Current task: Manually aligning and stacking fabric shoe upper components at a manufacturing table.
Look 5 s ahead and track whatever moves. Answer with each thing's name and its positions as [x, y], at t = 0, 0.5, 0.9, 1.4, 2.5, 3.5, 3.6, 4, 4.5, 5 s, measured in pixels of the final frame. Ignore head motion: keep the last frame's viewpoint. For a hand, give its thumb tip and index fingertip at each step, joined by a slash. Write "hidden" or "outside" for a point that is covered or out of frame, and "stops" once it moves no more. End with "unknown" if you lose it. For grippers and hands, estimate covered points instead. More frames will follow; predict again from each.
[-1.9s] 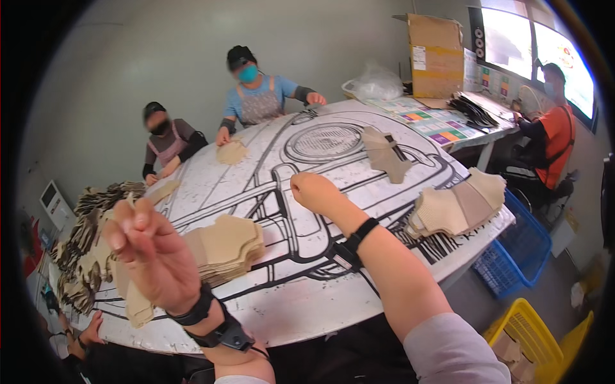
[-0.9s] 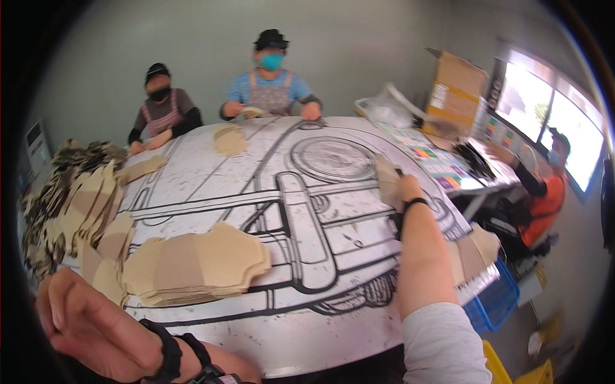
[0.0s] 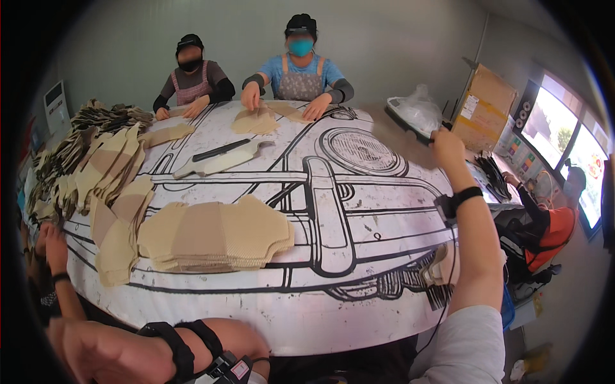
white template with black strip: [408, 130] [366, 282] [327, 303] [330, 303] [307, 359] stops
beige mesh shoe upper piece: [213, 228] [213, 228] [213, 228] [213, 228] [206, 225] outside outside [323, 374] [360, 335] [386, 306]
right hand: [432, 148]/[435, 142] [375, 232]/[366, 220] [354, 258]/[352, 244] [353, 296]/[344, 279] [216, 247]/[218, 230] [351, 350]/[339, 358] [367, 359]/[359, 369] [361, 380]/[363, 383] [403, 359]/[398, 310] [433, 321]/[431, 311]

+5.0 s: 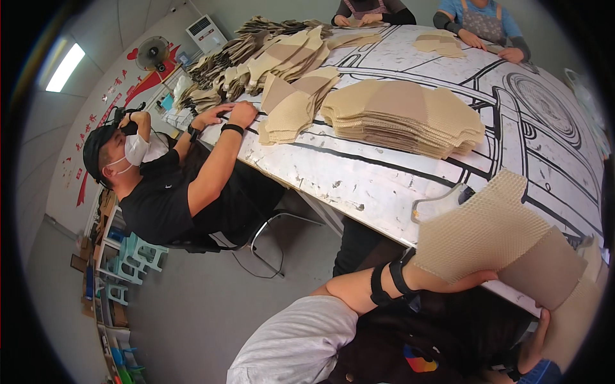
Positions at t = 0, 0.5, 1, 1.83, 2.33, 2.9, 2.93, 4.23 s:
beige mesh shoe upper piece: [533, 259] [519, 249] [517, 239] [517, 239] [512, 237] [512, 238] [512, 240] [502, 237]
left hand: [486, 278]/[497, 250] [456, 268]/[466, 254] [456, 276]/[461, 244] [450, 272]/[453, 252] [452, 250]/[452, 225] [444, 250]/[442, 220] [444, 251]/[443, 221] [447, 262]/[446, 222]
right hand: [550, 315]/[553, 304] [523, 293]/[537, 280] [516, 278]/[528, 266] [530, 276]/[538, 266] [508, 290]/[527, 270] [501, 297]/[525, 275] [502, 297]/[526, 276] [501, 277]/[510, 263]

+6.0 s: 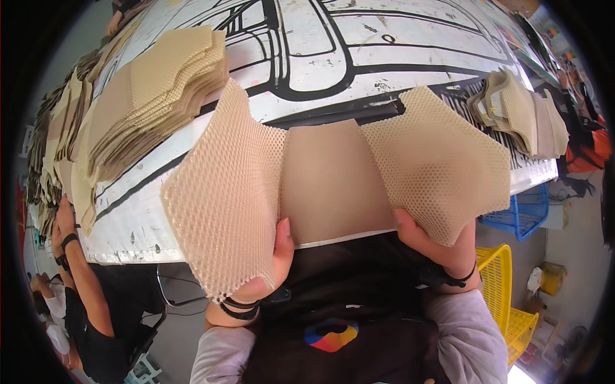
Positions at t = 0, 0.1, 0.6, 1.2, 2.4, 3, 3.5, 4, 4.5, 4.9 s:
beige mesh shoe upper piece: [333, 182] [330, 176] [327, 176] [326, 178] [333, 178] [330, 178] [351, 166] [337, 166] [338, 167] [325, 162]
left hand: [285, 222]/[227, 202] [286, 221]/[227, 198] [270, 235]/[200, 202] [216, 231]/[155, 195] [211, 224]/[167, 191] [218, 228]/[173, 199] [293, 241]/[325, 221] [307, 281]/[259, 244] [270, 237]/[210, 249] [272, 225]/[219, 217]
right hand: [397, 215]/[404, 185] [394, 206]/[400, 179] [391, 197]/[399, 172] [434, 188]/[452, 179] [438, 182]/[477, 144] [424, 189]/[464, 147] [368, 228]/[371, 224] [430, 207]/[468, 206] [407, 192]/[486, 190] [389, 194]/[439, 187]

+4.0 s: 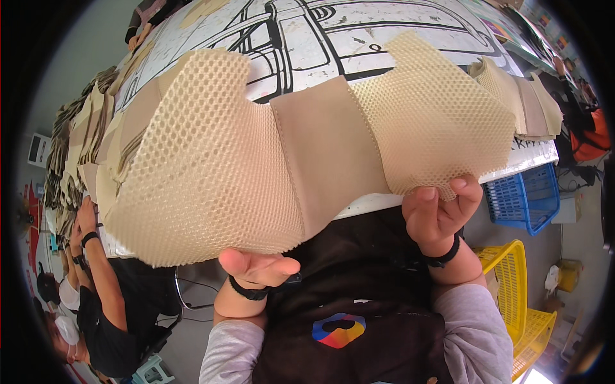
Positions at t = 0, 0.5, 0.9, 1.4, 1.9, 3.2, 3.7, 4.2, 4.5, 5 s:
left hand: [307, 253]/[266, 213] [279, 222]/[227, 217] [282, 214]/[236, 195] [293, 211]/[268, 192] [291, 210]/[274, 190] [240, 211]/[224, 192] [248, 210]/[242, 199] [329, 232]/[332, 217] [361, 211]/[367, 186] [356, 204]/[359, 191]
right hand: [416, 190]/[447, 182] [396, 179]/[456, 162] [381, 183]/[415, 165] [384, 183]/[401, 175] [386, 184]/[391, 176] [427, 172]/[439, 159] [426, 179]/[437, 158] [403, 197]/[398, 182] [410, 197]/[405, 184] [407, 189]/[409, 182]

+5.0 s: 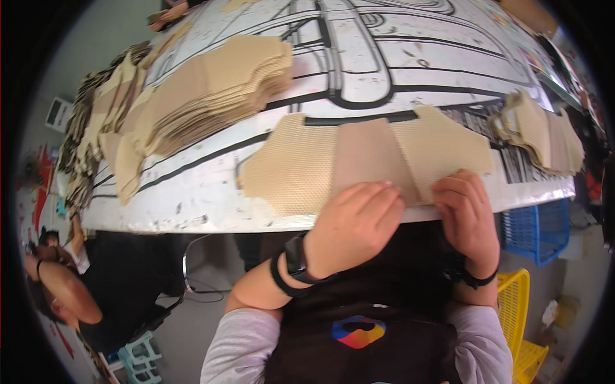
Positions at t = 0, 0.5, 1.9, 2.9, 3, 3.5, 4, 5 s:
right hand: [439, 204]/[444, 198] [435, 205]/[440, 199] [458, 214]/[455, 201] [433, 230]/[422, 206] [431, 231]/[422, 206] [354, 220]/[343, 206] [358, 207]/[354, 195] [336, 240]/[326, 219]

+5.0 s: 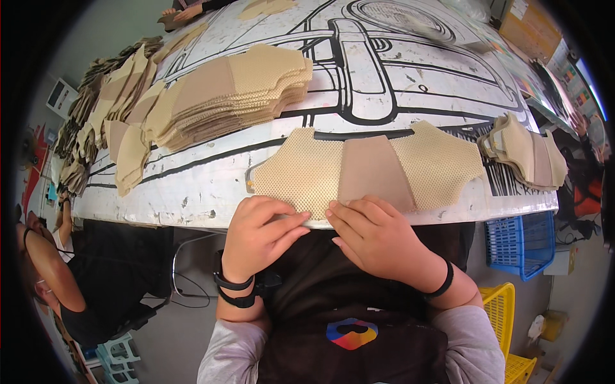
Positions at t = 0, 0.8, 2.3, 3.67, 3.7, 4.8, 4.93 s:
white template with black strip: [461, 35] [378, 29] [378, 30] [120, 180] [114, 157] [103, 193] [97, 199]
left hand: [302, 234]/[305, 219] [237, 183]/[235, 167] [254, 174]/[258, 164] [165, 148]/[186, 112] [145, 142]/[162, 117] [134, 158]/[119, 152] [184, 173]/[169, 149]
right hand: [341, 240]/[334, 220] [439, 50]/[440, 51] [437, 47]/[437, 46] unknown

